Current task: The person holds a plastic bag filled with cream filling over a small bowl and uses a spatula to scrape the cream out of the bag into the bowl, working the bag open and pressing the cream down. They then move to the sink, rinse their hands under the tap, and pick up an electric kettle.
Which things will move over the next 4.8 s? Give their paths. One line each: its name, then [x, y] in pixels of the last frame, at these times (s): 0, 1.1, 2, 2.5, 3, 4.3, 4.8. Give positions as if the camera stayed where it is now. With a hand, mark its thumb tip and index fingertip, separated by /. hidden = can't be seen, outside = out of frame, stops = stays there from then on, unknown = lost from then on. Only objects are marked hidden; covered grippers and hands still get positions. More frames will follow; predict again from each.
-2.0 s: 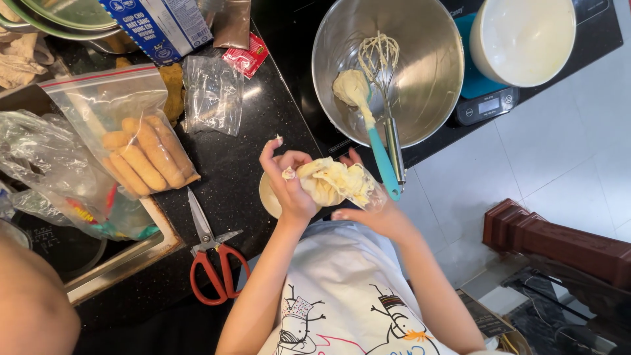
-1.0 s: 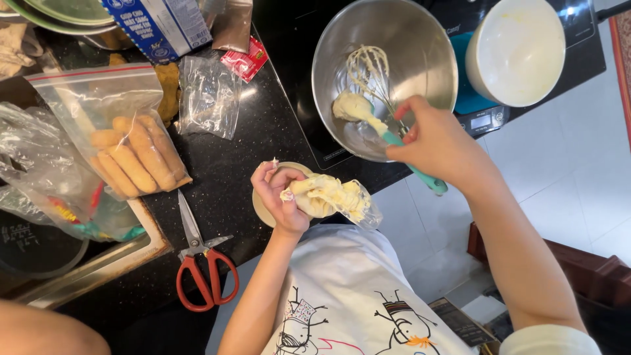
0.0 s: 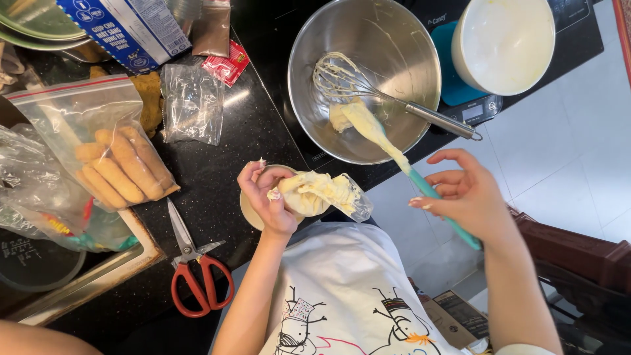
cream-filled plastic bag: [319, 193] [315, 193] [307, 192] [306, 194] [318, 193] [315, 193] [312, 193]
teal spatula: [405, 168] [432, 225] [404, 220] [394, 225] [397, 205] [421, 179] [466, 195]
left hand: [278, 190]/[260, 161] [282, 198]/[262, 167] [287, 209]/[257, 161] [289, 208]/[257, 164] [292, 212]/[258, 168] [283, 212]/[251, 171] [282, 211]/[249, 171]
right hand: [418, 204]/[430, 163] [477, 284]/[437, 216] [434, 256]/[418, 187] [420, 263]/[422, 195] [427, 256]/[452, 181] [451, 228]/[438, 166] [506, 250]/[508, 183]

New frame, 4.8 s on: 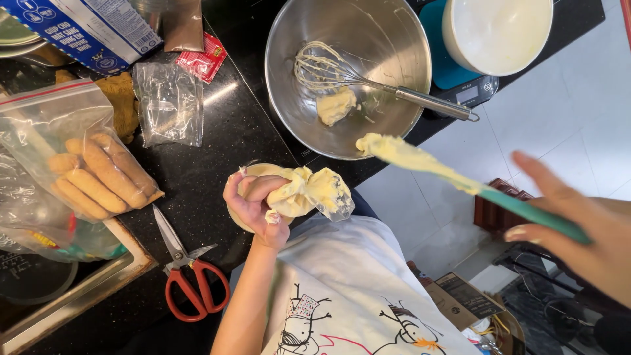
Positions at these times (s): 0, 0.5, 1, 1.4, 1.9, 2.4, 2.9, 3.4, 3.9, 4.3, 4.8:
cream-filled plastic bag: [308, 192] [309, 196] [310, 203] [295, 202] [310, 196] [295, 198] [293, 192] [309, 190] [305, 188] [294, 195] [294, 195]
teal spatula: [469, 186] [390, 183] [366, 208] [370, 218] [390, 208] [374, 232] [389, 245] [420, 210] [421, 187] [405, 155] [409, 168]
left hand: [276, 213]/[242, 172] [277, 219]/[242, 177] [277, 223]/[245, 182] [270, 217]/[235, 185] [267, 218]/[238, 185] [267, 218]/[237, 185] [262, 207]/[239, 178] [262, 203]/[244, 173] [262, 201]/[242, 172] [234, 61]/[207, 45] [276, 49]/[238, 40]
right hand: [511, 244]/[513, 174] [443, 214]/[442, 150] [404, 231]/[398, 169] [406, 241]/[398, 181] [432, 237]/[436, 180] [410, 263]/[410, 200] [425, 271]/[418, 210] [456, 245]/[457, 192] [451, 229]/[476, 176] [421, 198]/[459, 163] [455, 210]/[413, 179]

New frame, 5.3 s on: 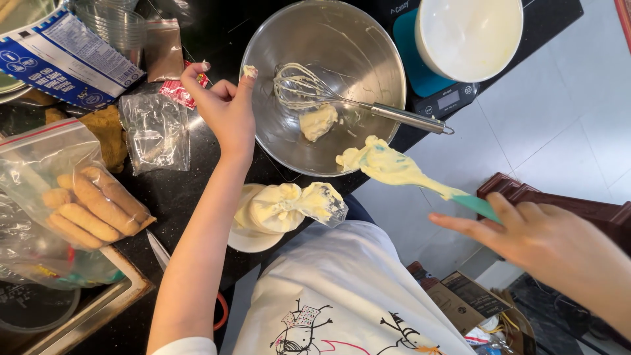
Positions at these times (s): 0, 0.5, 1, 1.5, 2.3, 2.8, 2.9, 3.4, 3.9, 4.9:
teal spatula: [438, 188] [391, 170] [410, 194] [462, 205] [410, 150] [368, 139] stops
left hand: [249, 71]/[212, 67] [248, 73]/[213, 70] [244, 73]/[207, 69] [246, 72]/[209, 68] [260, 132]/[190, 115] [219, 176]/[153, 176] [214, 181]/[149, 181] [174, 205]/[114, 213] [144, 221]/[86, 233] [162, 233]/[63, 217]
right hand: [506, 230]/[442, 212] [427, 205]/[427, 148] [435, 211]/[424, 172] [495, 222]/[488, 181] [425, 148]/[434, 110] [488, 107]/[440, 103] [505, 114]/[446, 107] [589, 154]/[581, 124] [502, 160]/[501, 122] [251, 227]/[230, 161]

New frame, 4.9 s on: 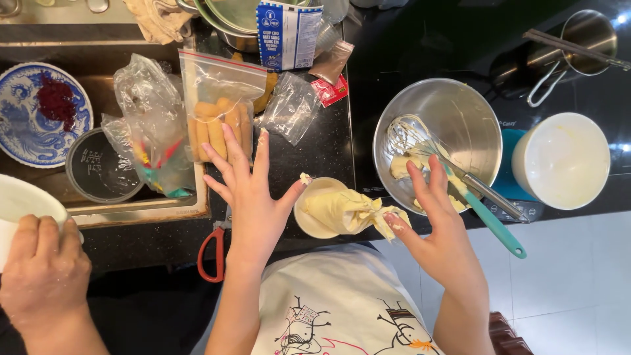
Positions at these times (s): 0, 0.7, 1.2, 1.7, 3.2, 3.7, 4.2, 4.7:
cream-filled plastic bag: [353, 212] [353, 212] [353, 212] [353, 212] [353, 212] [353, 212] [365, 206] [364, 208]
steel mixing bowl: [438, 147] [438, 147] [438, 147] [438, 147] [443, 114] [451, 102] stops
small cream-colored bowl: [323, 208] [323, 208] [323, 208] [323, 208] [323, 208] [323, 208] [334, 198] [339, 200]
left hand: [304, 184]/[263, 130] [314, 191]/[253, 124] [308, 197]/[235, 129] [310, 203]/[238, 140] [373, 111]/[352, 81] [290, 207]/[257, 176] [302, 204]/[260, 178] [297, 200]/[255, 170]
right hand: [387, 219]/[408, 164] [411, 219]/[450, 162] [424, 212]/[473, 158] [437, 210]/[488, 160] [438, 229]/[498, 198] [461, 254]/[437, 217] [435, 232]/[399, 201] [428, 249]/[399, 233]

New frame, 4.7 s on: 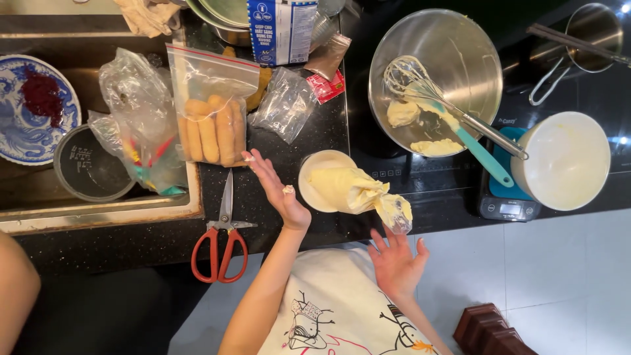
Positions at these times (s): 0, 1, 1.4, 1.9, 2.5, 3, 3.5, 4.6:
metal whisk: [454, 109] [454, 109] [454, 109] [454, 109] [454, 109] [544, 111] [556, 77] [523, 80]
left hand: [288, 186]/[247, 157] [326, 182]/[256, 173] [364, 196]/[312, 175] [460, 232]/[470, 208] [507, 188]/[518, 120] [495, 166]/[471, 131] [488, 162]/[467, 140] [432, 141]/[407, 100]
right hand: [423, 240]/[394, 225] [477, 265]/[460, 253] [501, 287]/[488, 273] [528, 297]/[516, 282] [619, 242]/[607, 218] outside outside [458, 217]/[473, 196]

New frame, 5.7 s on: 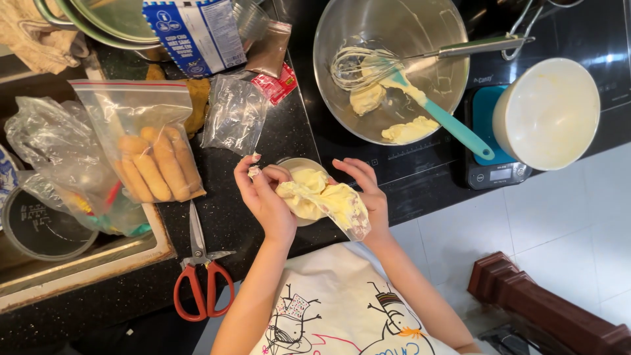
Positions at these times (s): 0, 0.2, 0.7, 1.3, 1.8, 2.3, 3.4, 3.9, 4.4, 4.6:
teal spatula: [430, 106] [430, 106] [430, 106] [430, 106] [430, 106] [430, 106] [525, 123] [488, 184] [446, 255] [442, 250]
left hand: [259, 169]/[260, 158] [255, 170]/[255, 159] [251, 171]/[251, 161] [250, 172]/[249, 167] [253, 173]/[250, 168] [252, 176]/[249, 171] [257, 177]/[251, 173] [261, 179]/[254, 175] [266, 182]/[259, 177] [265, 185]/[258, 180]
right hand: [329, 206]/[328, 189] [326, 204]/[325, 188] [327, 201]/[324, 189] [329, 202]/[326, 189] [327, 202]/[325, 194] [432, 171]/[457, 138] outside/[615, 159] unknown

